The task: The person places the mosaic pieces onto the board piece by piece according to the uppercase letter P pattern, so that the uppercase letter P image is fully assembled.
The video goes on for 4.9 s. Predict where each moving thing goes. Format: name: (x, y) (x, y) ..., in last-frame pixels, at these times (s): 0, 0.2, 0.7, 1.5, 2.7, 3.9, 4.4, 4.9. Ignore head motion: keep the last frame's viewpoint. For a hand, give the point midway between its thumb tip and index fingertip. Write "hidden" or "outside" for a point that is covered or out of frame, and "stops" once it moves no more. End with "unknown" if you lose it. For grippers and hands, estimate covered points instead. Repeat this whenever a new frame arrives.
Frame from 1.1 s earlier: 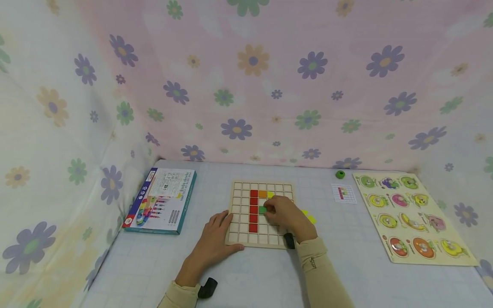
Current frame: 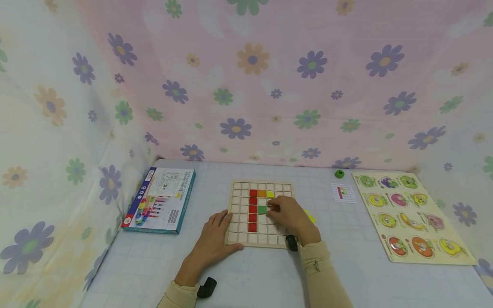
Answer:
yellow quarter-circle mosaic tile: (303, 213) (303, 212) (303, 212) (304, 213) (304, 212) (297, 207) (283, 207) (277, 208)
right hand: (272, 211) (281, 208) (308, 214) (306, 214) (309, 214) (300, 208) (286, 209) (279, 211)

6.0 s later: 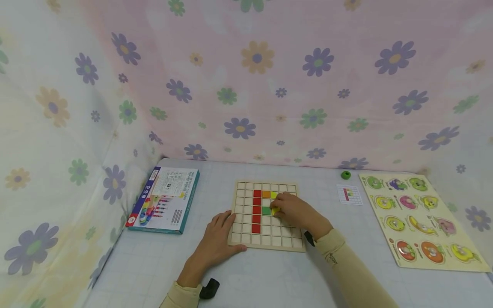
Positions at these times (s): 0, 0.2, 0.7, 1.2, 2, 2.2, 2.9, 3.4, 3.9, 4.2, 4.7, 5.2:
yellow square mosaic tile: hidden hidden hidden hidden (319, 223) (319, 223) (320, 223) (320, 222) (320, 222) (319, 221) (315, 216) (292, 204)
right hand: (278, 214) (277, 214) (277, 214) (277, 214) (315, 210) (326, 217) (328, 224) (327, 225) (327, 226) (327, 225) (322, 219) (299, 208)

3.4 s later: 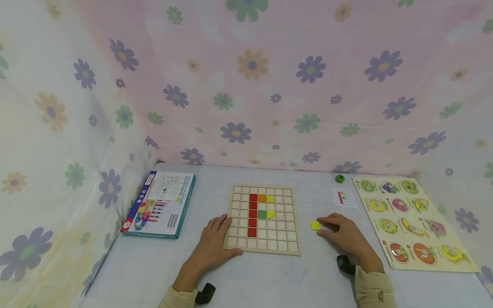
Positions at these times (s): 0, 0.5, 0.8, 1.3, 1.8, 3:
yellow square mosaic tile: (315, 225) (315, 225) (314, 224) (310, 218) (288, 207) (271, 206)
right hand: (322, 227) (322, 228) (322, 228) (317, 222) (294, 211) (278, 208)

